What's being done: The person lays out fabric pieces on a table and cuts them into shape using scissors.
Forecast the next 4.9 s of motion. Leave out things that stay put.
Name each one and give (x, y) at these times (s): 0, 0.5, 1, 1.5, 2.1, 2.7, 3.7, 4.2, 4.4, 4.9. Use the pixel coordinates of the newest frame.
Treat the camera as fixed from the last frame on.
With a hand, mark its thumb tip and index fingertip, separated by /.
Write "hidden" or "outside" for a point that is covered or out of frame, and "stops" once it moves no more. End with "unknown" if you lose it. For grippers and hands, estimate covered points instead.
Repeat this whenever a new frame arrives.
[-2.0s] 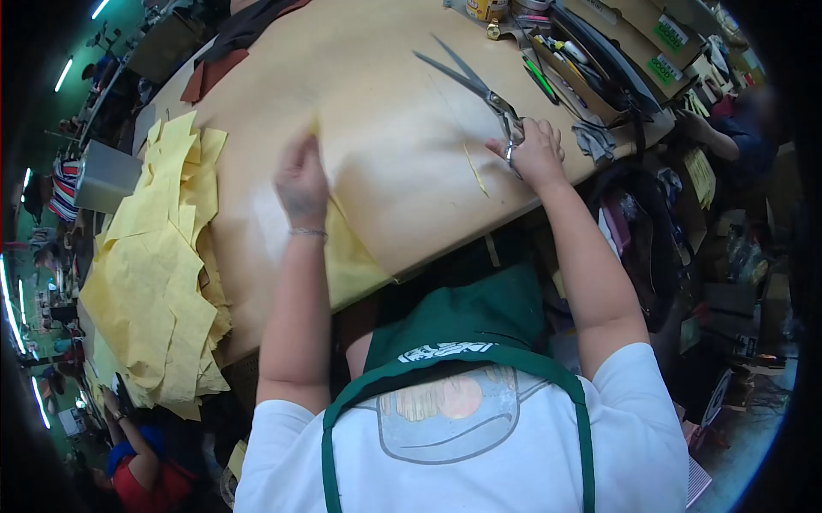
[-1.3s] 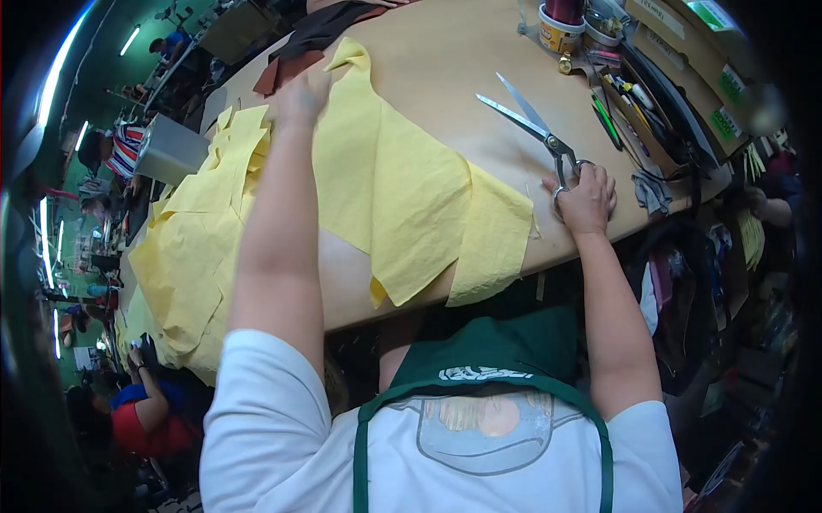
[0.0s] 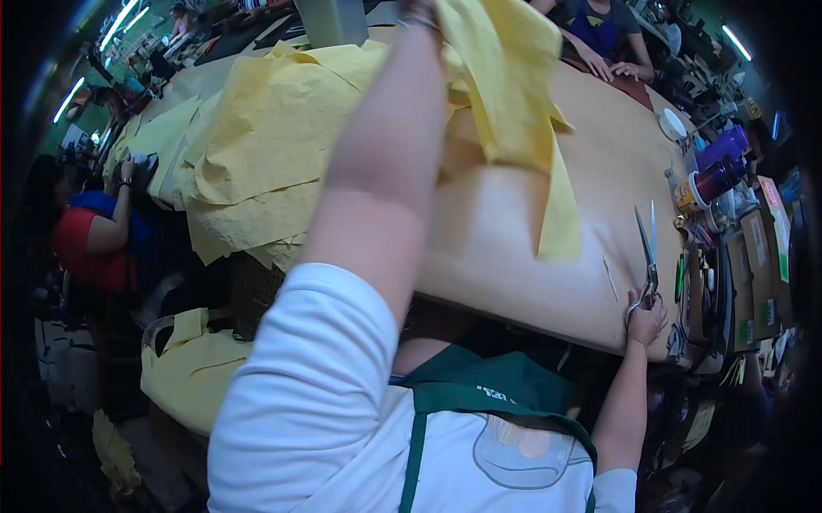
large metal scissors: (651, 269) (653, 271) (621, 256) (609, 306) (643, 260) (645, 262) (647, 267) (641, 273) (627, 270) (625, 247)
yellow fabric piece: (507, 77) (300, 126) stops
yellow fabric piece: (193, 372) (193, 372) (212, 382) (206, 379) (205, 372) (423, 258) (543, 229) (534, 207) (530, 199) (530, 182)
left hand: outside (179, 120)/(184, 126) (225, 375)/(206, 364) (229, 380)/(223, 371) (187, 342)/(174, 334) (458, 58)/(449, 33) (518, 208)/(515, 180) unknown
right hand: (633, 294)/(654, 298) (637, 292)/(653, 298) (601, 287)/(629, 282) (587, 337)/(619, 323) (623, 292)/(645, 277) (618, 283)/(646, 291) (622, 289)/(636, 296) (620, 296)/(633, 300) (605, 289)/(616, 290) (602, 263)/(612, 269)

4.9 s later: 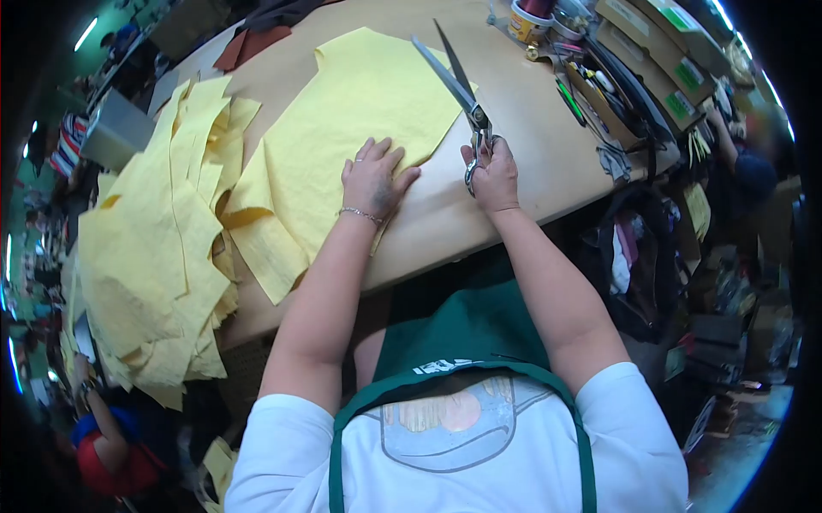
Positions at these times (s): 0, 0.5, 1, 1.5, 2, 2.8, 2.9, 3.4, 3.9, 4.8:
large metal scissors: (477, 117) (457, 115) (390, 137) (619, 279) (506, 129) (524, 148) (518, 185) (510, 125) (511, 120) (505, 242)
yellow fabric piece: (344, 135) (315, 136) (319, 129) (403, 154) (425, 189) (460, 140) (465, 157) (439, 197) (434, 187) (445, 153)
left hand: (417, 173)/(398, 149) (305, 139)/(326, 124) (297, 139)/(322, 120) (440, 92)/(456, 92) (287, 273)/(269, 221) (383, 236)/(363, 204) (411, 242)/(395, 213) (246, 154)/(247, 165) (294, 113)/(279, 97) (355, 266)/(353, 247)
right hand: (465, 150)/(482, 147) (447, 150)/(465, 148) (395, 174)/(421, 160) (598, 298)/(601, 299) (515, 166)/(530, 160) (526, 186)/(544, 181) (519, 226)/(541, 220) (519, 161)/(532, 148) (512, 153)/(528, 136) (500, 285)/(513, 279)

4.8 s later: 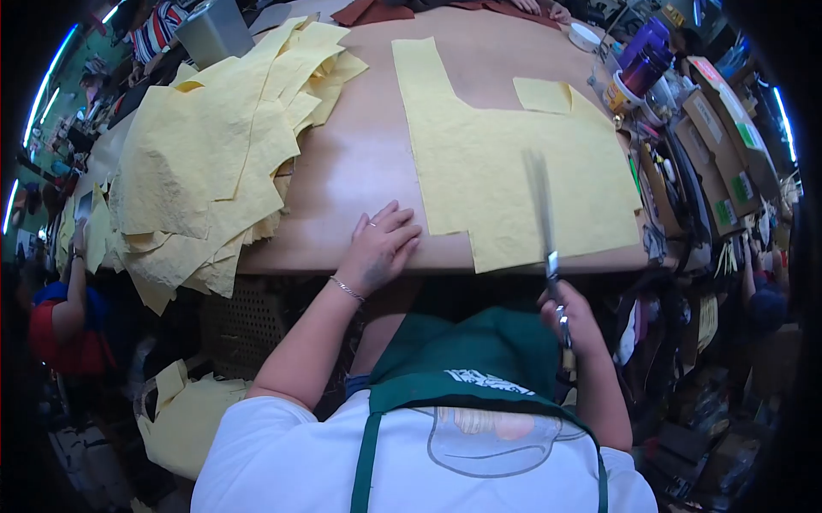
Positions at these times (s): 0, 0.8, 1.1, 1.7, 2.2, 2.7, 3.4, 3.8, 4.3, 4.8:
large metal scissors: (552, 269) (460, 287) (450, 278) (444, 279) (443, 281) (442, 269) (435, 242) (436, 241) (426, 208) (426, 211)
left hand: (412, 240)/(417, 223) (416, 226)/(417, 233) (432, 229)/(430, 236) (428, 229)/(429, 237) (431, 230)/(429, 237) (430, 230)/(428, 237) (428, 230)/(427, 238) (427, 228)/(425, 238) (421, 230)/(419, 239) (421, 232)/(419, 240)
right hand: (537, 305)/(547, 306) (474, 311)/(469, 343) (449, 307)/(453, 334) (440, 310)/(444, 334) (437, 314)/(446, 340) (439, 297)/(447, 330) (425, 272)/(441, 306) (426, 269)/(446, 303) (424, 219)/(433, 267) (417, 230)/(423, 265)

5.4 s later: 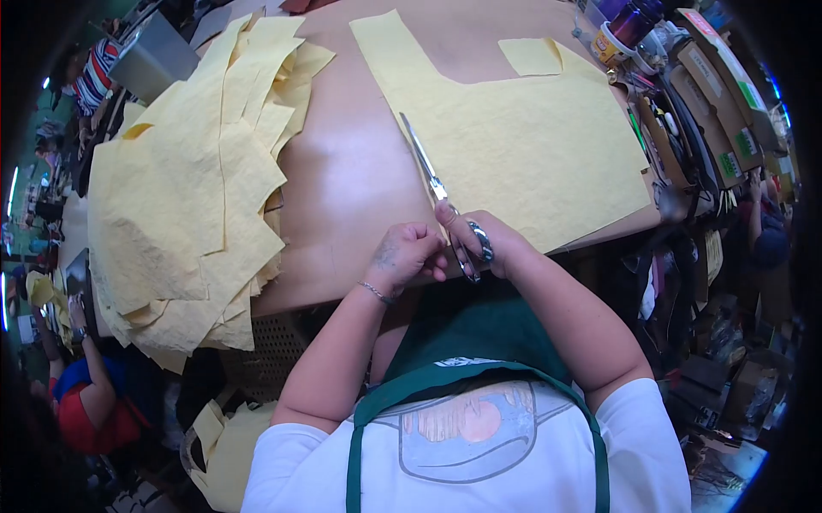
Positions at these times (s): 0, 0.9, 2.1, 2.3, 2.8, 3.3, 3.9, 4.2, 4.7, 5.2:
large metal scissors: (437, 187) (428, 165) (417, 133) (420, 135) (418, 137) (403, 114) (400, 114) (391, 97) (389, 95) (373, 65)
yellow fabric piece: (527, 154) (539, 153) (537, 146) (537, 147) (535, 146) (530, 142) (528, 139) (528, 135) (527, 132) (531, 124)
right hand: (435, 201)/(457, 251) (421, 180)/(449, 232) (410, 136)/(438, 182) (406, 141)/(442, 183) (403, 148)/(444, 185) (393, 121)/(429, 158) (387, 122)/(422, 158) (378, 99)/(412, 134) (374, 102)/(410, 135) (367, 71)/(398, 105)

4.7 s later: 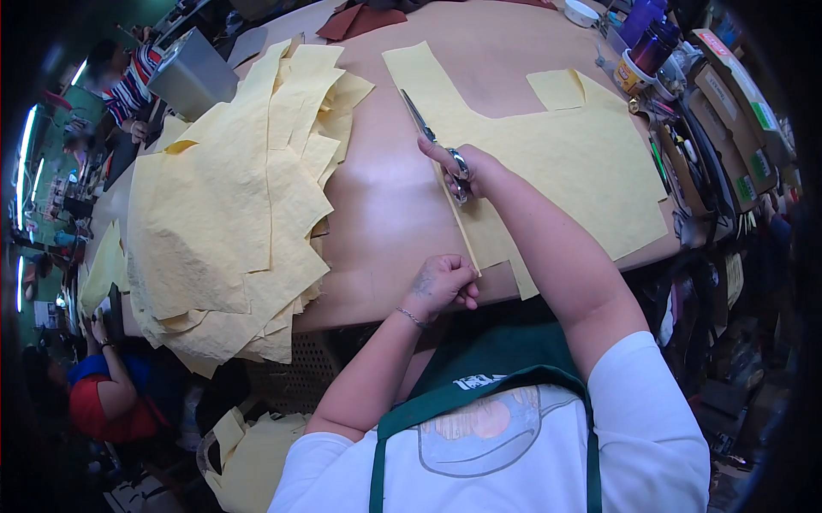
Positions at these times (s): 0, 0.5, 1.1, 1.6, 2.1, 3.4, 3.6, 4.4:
large metal scissors: (429, 133) (413, 102) (416, 108) (413, 102) (411, 97) (394, 76) stops
yellow fabric piece: (555, 171) (558, 162) (556, 162) (554, 160) hidden (549, 147) (552, 147) (562, 146)
right hand: (416, 140)/(448, 171) (408, 108)/(436, 141) (410, 111)/(436, 143) (407, 105)/(435, 136) (398, 102)/(427, 127) (380, 77)/(404, 104) (377, 81)/(402, 104) (379, 73)/(404, 97)

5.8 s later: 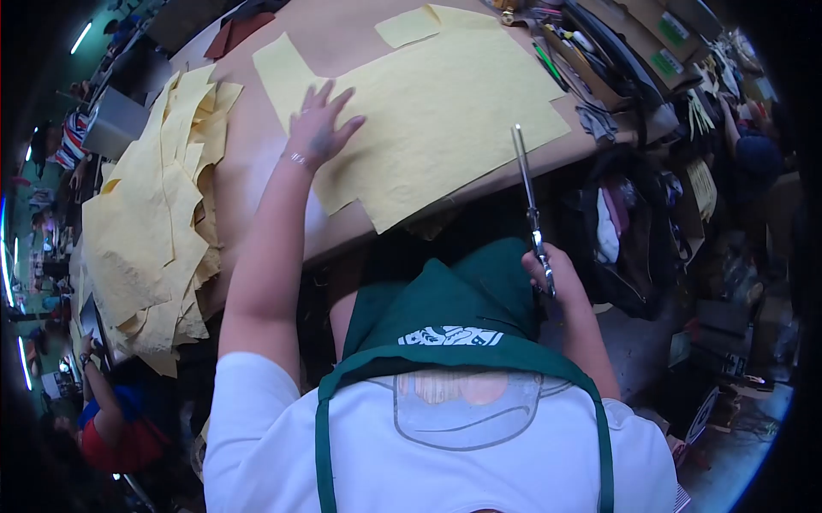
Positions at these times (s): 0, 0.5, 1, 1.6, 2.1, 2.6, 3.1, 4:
large metal scissors: (533, 221) (549, 236) (547, 232) (540, 230) (532, 257) (515, 218) stops
yellow fabric piece: (430, 122) (437, 111) (378, 135) (375, 122) (381, 123) (382, 131) (385, 136) (391, 145)
left hand: (360, 124)/(349, 94) (428, 123)/(419, 90) (389, 149)/(347, 129) (457, 186)/(435, 133) (427, 209)/(456, 163) (426, 222)/(460, 177) unknown
right hand: (519, 258)/(530, 264) (534, 274)/(547, 278) (531, 272)/(546, 273) (525, 271)/(539, 275) (535, 301)/(540, 304) (521, 256)/(521, 274) (518, 262)/(528, 281) (526, 257)/(523, 277)

